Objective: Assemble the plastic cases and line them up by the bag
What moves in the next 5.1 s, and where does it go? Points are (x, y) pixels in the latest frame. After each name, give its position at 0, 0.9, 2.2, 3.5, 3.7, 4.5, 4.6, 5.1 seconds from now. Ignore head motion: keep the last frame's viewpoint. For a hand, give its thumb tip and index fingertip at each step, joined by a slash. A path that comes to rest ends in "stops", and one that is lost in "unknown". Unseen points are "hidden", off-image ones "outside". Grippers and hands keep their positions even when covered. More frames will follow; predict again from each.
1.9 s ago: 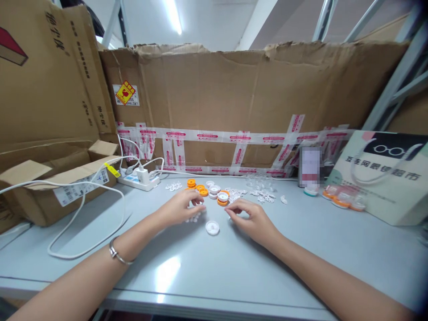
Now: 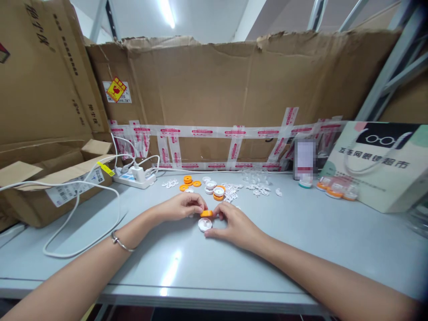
left hand: (207, 211)/(204, 213) (207, 221)/(210, 224) (205, 223)/(203, 220) (200, 230)/(205, 234) (203, 220)/(206, 222) (206, 204)/(202, 206) (205, 205)/(201, 206) (203, 214)/(200, 215)
right hand: (206, 233)/(214, 221) (208, 232)/(206, 222) (209, 232)/(206, 223) (210, 233)/(205, 224) (210, 232)/(206, 224) (210, 234)/(208, 221) (209, 233)/(208, 220) (210, 230)/(208, 217)

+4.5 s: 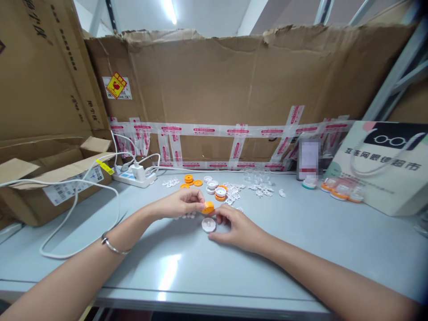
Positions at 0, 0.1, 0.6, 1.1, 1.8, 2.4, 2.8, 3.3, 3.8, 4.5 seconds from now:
orange round case body: (208, 208) (207, 208) (206, 214) (207, 216) (209, 221) (209, 222) (208, 223) (207, 224) (210, 224) (216, 224)
small white lens holder stem: (282, 193) (282, 193) (282, 193) (282, 193) (282, 193) (282, 193) (282, 193) (282, 193) (285, 194) (218, 210)
left hand: (208, 206)/(204, 207) (207, 207)/(203, 207) (205, 216)/(202, 216) (205, 218)/(203, 219) (209, 229)/(213, 223) (208, 229)/(218, 226) (208, 231)/(217, 226) (204, 234)/(213, 225) (210, 233)/(215, 225) (218, 232)/(217, 222)
right hand: (212, 237)/(210, 223) (211, 236)/(210, 221) (212, 232)/(210, 219) (210, 231)/(210, 223) (211, 232)/(209, 221) (212, 233)/(210, 224) (212, 233)/(210, 224) (282, 175)/(281, 176) (285, 195)/(284, 195) (224, 212)/(214, 211)

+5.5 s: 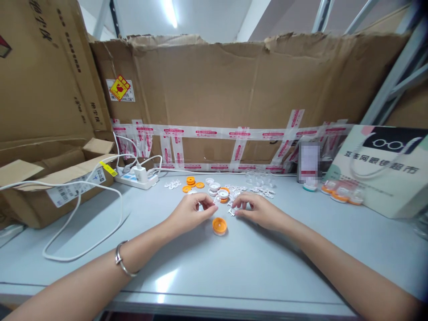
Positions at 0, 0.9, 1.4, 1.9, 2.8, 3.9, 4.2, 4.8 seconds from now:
small white lens holder stem: (216, 204) (224, 192) (226, 180) (218, 193) (222, 197) (215, 197) (218, 197) (222, 198)
white perforated lens basket: (232, 211) (224, 198) (227, 185) (219, 198) (221, 201) (215, 201) (218, 200) (221, 203)
left hand: (217, 207)/(214, 211) (218, 202)/(226, 200) (217, 189)/(221, 188) (208, 200)/(209, 206) (219, 207)/(219, 213) (211, 206)/(212, 211) (213, 208)/(213, 214) (219, 208)/(227, 197)
right hand: (235, 212)/(234, 211) (225, 188)/(226, 186) (230, 187)/(232, 174) (220, 202)/(219, 190) (221, 197)/(223, 199) (216, 199)/(215, 193) (216, 198)/(217, 191) (223, 195)/(223, 191)

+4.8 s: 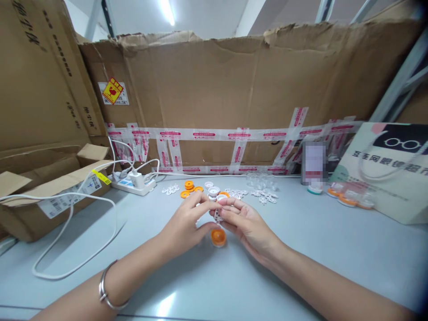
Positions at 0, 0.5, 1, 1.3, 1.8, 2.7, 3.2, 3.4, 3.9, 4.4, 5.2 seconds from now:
small white lens holder stem: (217, 217) (217, 215) (222, 218) (222, 217) (222, 214) (251, 188) (246, 188) (246, 188) (217, 211) (219, 215) (217, 217)
white perforated lens basket: (218, 216) (217, 213) (223, 217) (223, 216) (222, 214) (251, 186) (246, 187) (246, 187) (217, 210) (219, 214) (218, 216)
white perforated lens basket: hidden hidden hidden hidden hidden (236, 212) (241, 204) (228, 199) (209, 207) (214, 213) (216, 215)
left hand: (217, 222)/(225, 210) (218, 221)/(225, 206) (223, 222)/(228, 211) (224, 224)/(228, 210) (221, 222)/(224, 207) (233, 216)/(237, 214) (233, 211)/(237, 211) (222, 202)/(230, 200) (211, 213)/(211, 204) (213, 219)/(219, 207) (214, 218)/(221, 208)
right hand: (220, 209)/(221, 203) (218, 211)/(215, 203) (220, 210)/(216, 206) (221, 211)/(216, 209) (226, 211)/(220, 203) (249, 183)/(250, 183) (246, 186)/(248, 181) (246, 187)/(247, 181) (221, 211)/(216, 203) (221, 211)/(215, 207) (219, 215)/(214, 213)

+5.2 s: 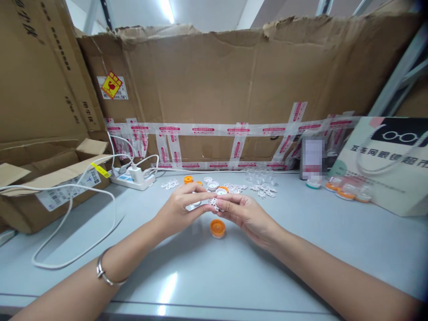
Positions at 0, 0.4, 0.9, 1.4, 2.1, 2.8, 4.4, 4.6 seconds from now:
small white lens holder stem: (215, 205) (214, 202) (214, 206) (215, 205) (212, 213) stops
white perforated lens basket: (215, 204) (215, 202) (214, 206) (215, 204) (212, 211) (215, 215) stops
white perforated lens basket: (213, 203) (213, 202) (212, 206) (214, 204) (211, 211) (215, 216) stops
left hand: (212, 207)/(219, 197) (210, 205)/(216, 196) (210, 209)/(216, 202) (215, 215)/(220, 200) (210, 214)/(219, 210) (213, 218)/(219, 218) (218, 230)/(217, 212) (219, 236)/(215, 220)
right hand: (217, 203)/(211, 202) (216, 207)/(209, 197) (215, 208)/(212, 194) (218, 204)/(217, 195) (220, 242)/(217, 219) (214, 233)/(216, 223) (267, 173)/(268, 168) (271, 177)/(272, 172)

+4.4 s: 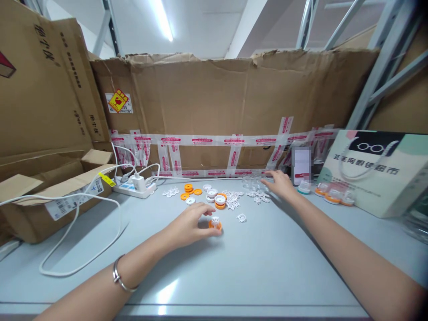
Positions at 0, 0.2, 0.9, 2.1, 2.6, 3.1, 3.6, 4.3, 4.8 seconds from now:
orange round case body: (215, 226) (214, 227) (217, 214) (218, 215) (212, 203) (214, 204) (214, 204) (263, 175) (311, 195)
small white lens holder stem: (215, 220) (214, 221) (218, 208) (219, 208) (211, 195) (213, 197) (215, 199) (264, 171) hidden
white perforated lens basket: (215, 218) (214, 219) (218, 206) (219, 206) (211, 193) (212, 196) (215, 197) (264, 170) hidden
white perforated lens basket: (215, 220) (214, 221) (218, 208) (218, 208) (210, 194) (212, 196) (214, 198) (263, 171) hidden
clear plastic case cover: (267, 181) (269, 183) (220, 199) (220, 206) (211, 193) (212, 195) (215, 197) (264, 170) (311, 190)
left hand: (219, 233)/(218, 216) (220, 238)/(216, 224) (223, 222)/(224, 216) (225, 220)/(225, 223) (217, 206)/(220, 202) (218, 208)/(219, 211) (218, 210)/(219, 206) (214, 216)/(218, 200) (208, 211)/(214, 200)
right hand: (262, 181)/(262, 176) (265, 184)/(265, 180) (224, 198)/(220, 189) (222, 202)/(220, 202) (219, 205)/(216, 200) (220, 207)/(213, 202) (220, 203)/(211, 203) (256, 177)/(258, 170) (309, 173)/(311, 169)

